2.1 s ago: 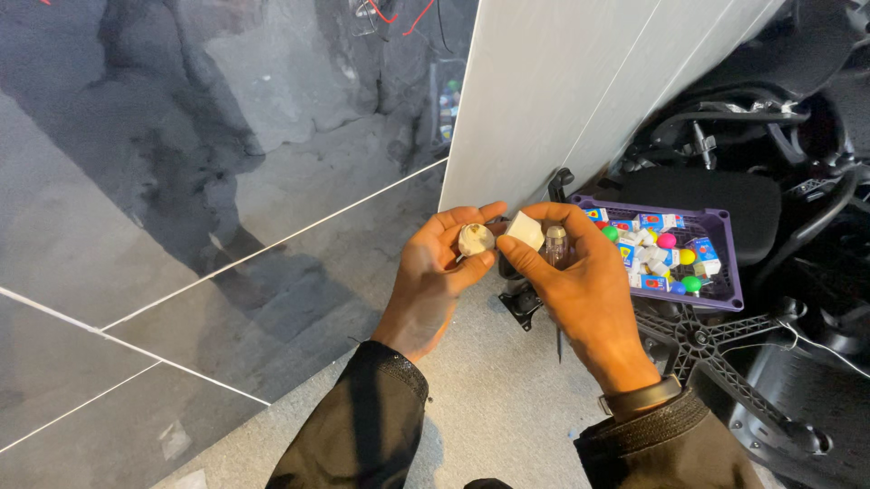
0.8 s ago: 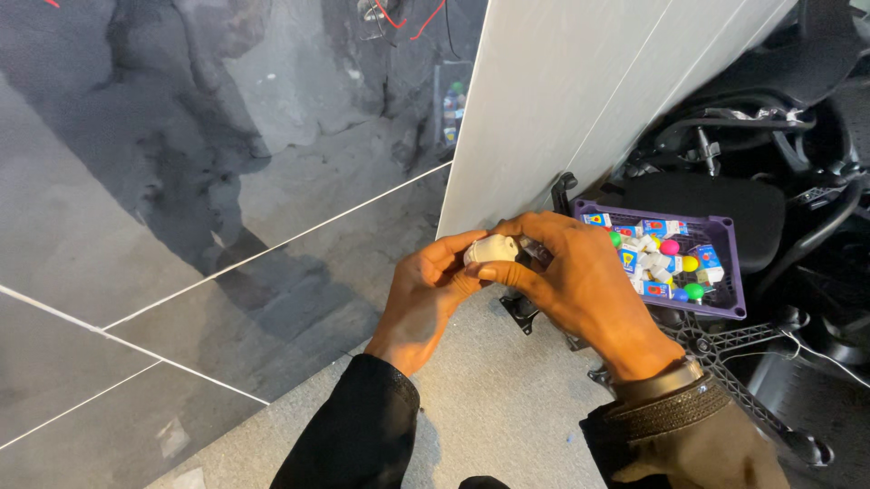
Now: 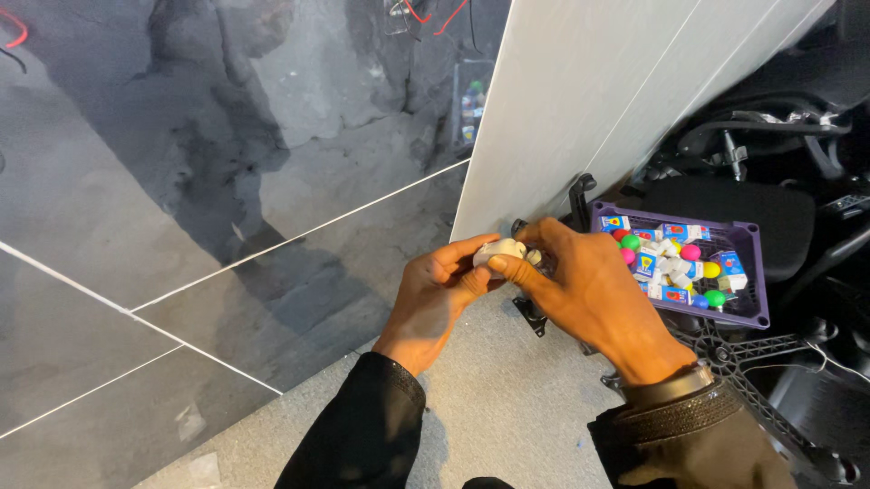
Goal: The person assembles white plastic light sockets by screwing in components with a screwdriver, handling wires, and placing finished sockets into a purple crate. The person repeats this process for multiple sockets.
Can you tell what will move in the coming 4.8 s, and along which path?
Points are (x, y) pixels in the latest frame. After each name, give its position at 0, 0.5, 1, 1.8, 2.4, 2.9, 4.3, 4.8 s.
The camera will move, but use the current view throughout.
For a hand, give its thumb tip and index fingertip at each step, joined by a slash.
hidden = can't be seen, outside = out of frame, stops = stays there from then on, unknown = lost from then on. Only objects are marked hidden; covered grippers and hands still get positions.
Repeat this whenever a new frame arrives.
white plastic light socket: (499, 254) (506, 253) (494, 257) (516, 273) (550, 316) (523, 333) (656, 351) (698, 317)
clear-handled tester screwdriver: (538, 261) (550, 264) (539, 272) (550, 283) (577, 323) (562, 343) (681, 369) (724, 333)
left hand: (490, 265)/(499, 239) (490, 261)/(500, 235) (474, 256)/(491, 244) (486, 263)/(506, 260) (511, 297)/(530, 297) (491, 312)/(512, 308) (628, 345)/(610, 331) (667, 327)/(654, 307)
right hand: (496, 266)/(524, 237) (508, 276)/(510, 215) (491, 281)/(485, 222) (506, 278)/(504, 248) (534, 319)/(533, 288) (514, 346)/(513, 311) (652, 366)/(644, 340) (698, 330)/(684, 314)

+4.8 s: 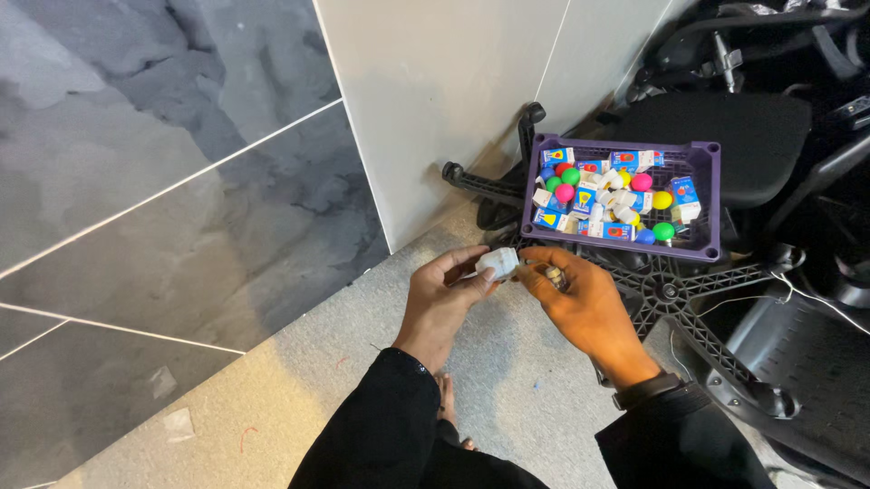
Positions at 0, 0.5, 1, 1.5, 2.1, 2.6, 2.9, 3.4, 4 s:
white plastic light socket: (498, 264) (530, 186) (568, 167) (632, 163) (625, 185) (620, 185) (618, 182) (618, 182) hidden
clear-handled tester screwdriver: (557, 278) (582, 228) hidden hidden hidden (647, 237) (649, 238) (670, 231) (660, 213)
left hand: (493, 275)/(492, 253) (514, 194)/(517, 204) (555, 187)/(552, 186) (617, 189)/(609, 183) (603, 212)/(601, 204) (606, 208)/(608, 198) (607, 205)/(603, 192) (608, 198)/(608, 196) (558, 165)/(558, 166)
right hand: (526, 276)/(522, 259) (550, 222)/(552, 214) (585, 188)/(579, 188) (637, 179)/(634, 182) (628, 197)/(627, 200) (620, 197)/(616, 196) (624, 197)/(621, 195) (638, 192)/(630, 194) (617, 172)/(606, 173)

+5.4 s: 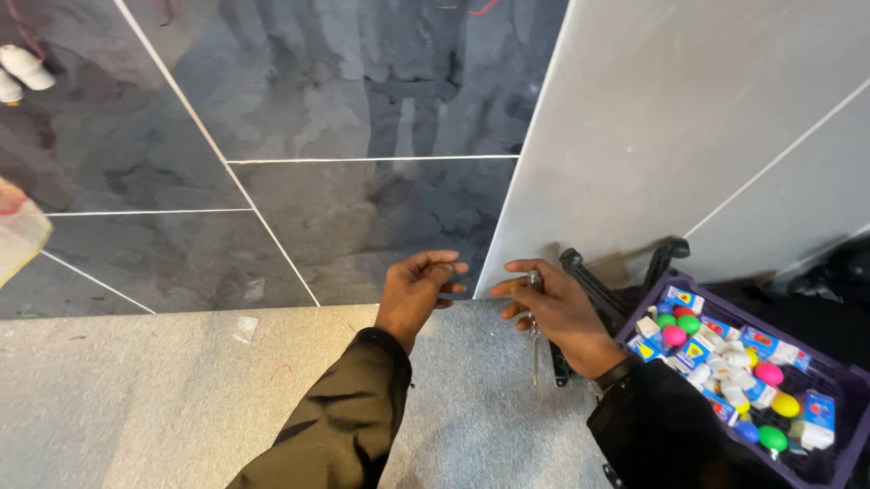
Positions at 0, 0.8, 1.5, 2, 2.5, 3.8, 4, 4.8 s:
clear-handled tester screwdriver: (534, 326) (247, 308) (157, 199) (134, 164) (101, 167) outside outside outside
white plastic light socket with long collar: hidden (25, 66) (25, 66) (25, 66) (59, 66) outside outside outside
white plastic socket cap: hidden (14, 52) (14, 52) (14, 52) (46, 52) outside outside outside
left hand: (446, 268)/(455, 259) (159, 249)/(179, 235) (88, 154)/(101, 148) (46, 88)/(21, 75) (70, 59)/(60, 50) outside outside outside
right hand: (516, 286)/(506, 273) (219, 273)/(220, 262) (122, 170)/(126, 172) (103, 135)/(108, 135) (82, 135)/(88, 130) outside outside outside

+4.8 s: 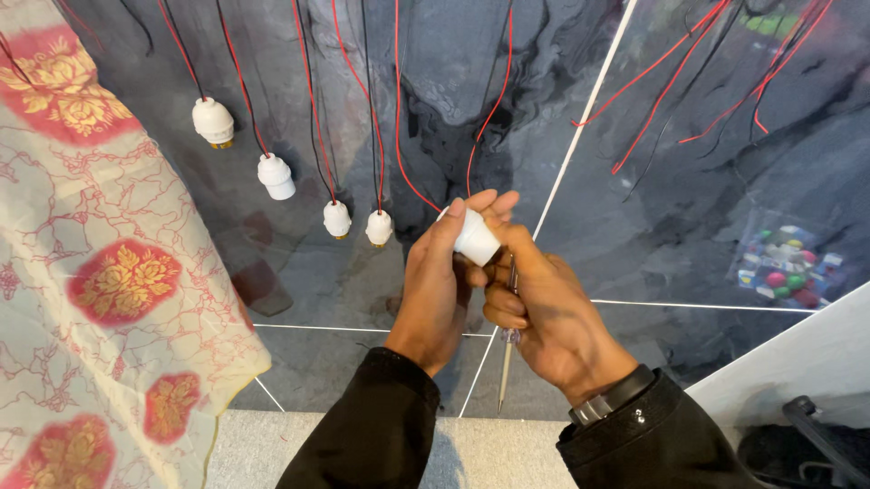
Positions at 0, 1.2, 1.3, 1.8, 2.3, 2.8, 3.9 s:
clear-handled tester screwdriver: (510, 333) (517, 257) (525, 274) (516, 264) (521, 266) (512, 300) (507, 307)
white plastic light socket with long collar: (474, 240) (473, 220) (475, 226) (468, 218) (461, 223) (467, 220) (483, 219)
white plastic socket cap: (455, 221) (455, 208) (457, 214) (448, 205) (432, 198) (425, 182) (427, 178)
red and black wire pair: (398, 115) (372, 108) (377, 114) (340, 105) (337, 100) (361, 95) (364, 101)
left hand: (450, 208)/(491, 200) (430, 187)/(473, 194) (426, 186)/(475, 194) (418, 180)/(466, 192) (396, 176)/(450, 176) (389, 154)/(448, 153) (419, 161)/(453, 163)
right hand: (500, 218)/(480, 257) (469, 242)/(479, 211) (479, 233)/(475, 221) (471, 238)/(476, 210) (461, 249)/(474, 204) (481, 235)/(470, 218) (521, 224)/(485, 217)

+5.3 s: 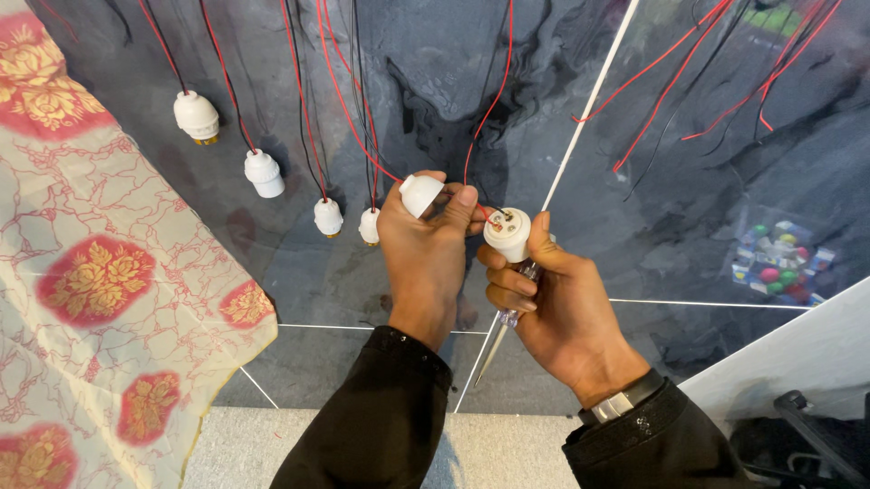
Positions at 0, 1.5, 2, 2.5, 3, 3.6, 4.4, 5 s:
clear-handled tester screwdriver: (508, 315) (487, 322) (507, 312) (498, 314) (504, 289) (484, 330) (471, 305) (496, 260)
white plastic light socket with long collar: (507, 234) (479, 255) (487, 259) (469, 268) (472, 324) (473, 266) (451, 253) (449, 231)
white plastic socket cap: (420, 194) (424, 198) (420, 199) (437, 224) (432, 292) (440, 234) (415, 230) (424, 227)
red and black wire pair: (343, 102) (381, 110) (405, 126) (396, 112) (352, 113) (408, 114) stops
left hand: (467, 188)/(445, 176) (397, 165)/(436, 178) (399, 165)/(446, 170) (409, 156)/(456, 151) (361, 149)/(403, 146) (410, 216)/(421, 201) (372, 220)/(418, 203) (410, 219)/(429, 201)
right hand: (549, 207)/(488, 231) (487, 215)/(462, 238) (489, 210)/(462, 219) (456, 219)/(452, 250) (450, 282)/(434, 313) (467, 216)/(440, 249) (478, 244)/(444, 240) (451, 252)/(442, 205)

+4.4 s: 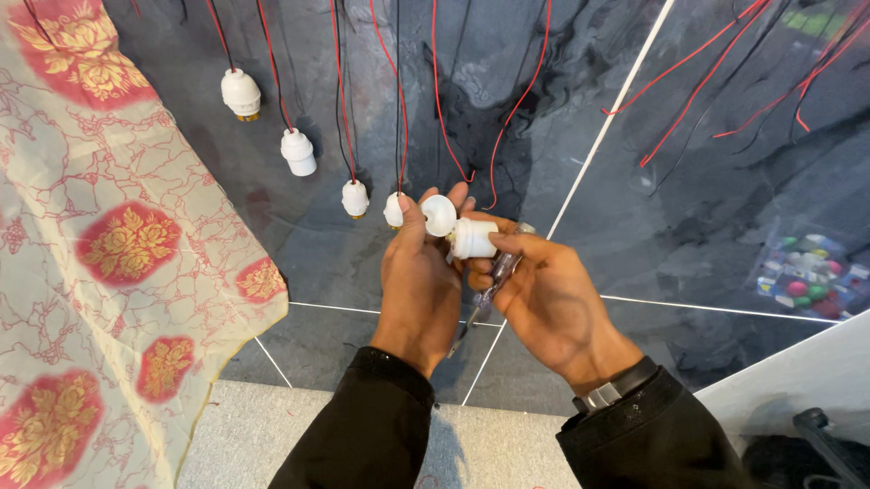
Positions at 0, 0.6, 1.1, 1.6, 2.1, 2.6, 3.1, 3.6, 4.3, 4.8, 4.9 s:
clear-handled tester screwdriver: (489, 291) (518, 246) (521, 245) (518, 249) (519, 253) (497, 275) (489, 375) outside outside outside outside
white plastic light socket with long collar: (473, 238) (472, 216) (464, 213) (461, 220) (460, 224) (440, 242) (441, 318) (552, 405) outside outside outside
white plastic socket cap: (438, 215) (447, 212) (438, 208) (437, 214) (437, 217) (417, 235) (423, 309) (532, 391) outside outside outside
left hand: (398, 201)/(442, 188) (435, 202)/(454, 186) (433, 203)/(445, 183) (431, 209)/(447, 190) (432, 215)/(446, 194) (409, 228)/(427, 212) (416, 302)/(436, 294) (537, 388)/(544, 371) outside/(849, 488) outside outside
right hand: (501, 230)/(466, 226) (473, 236)/(468, 189) (472, 230)/(470, 199) (476, 229)/(469, 234) (476, 228)/(466, 245) (439, 253)/(445, 241) (441, 327)/(442, 332) (556, 424)/(550, 408) outside outside outside

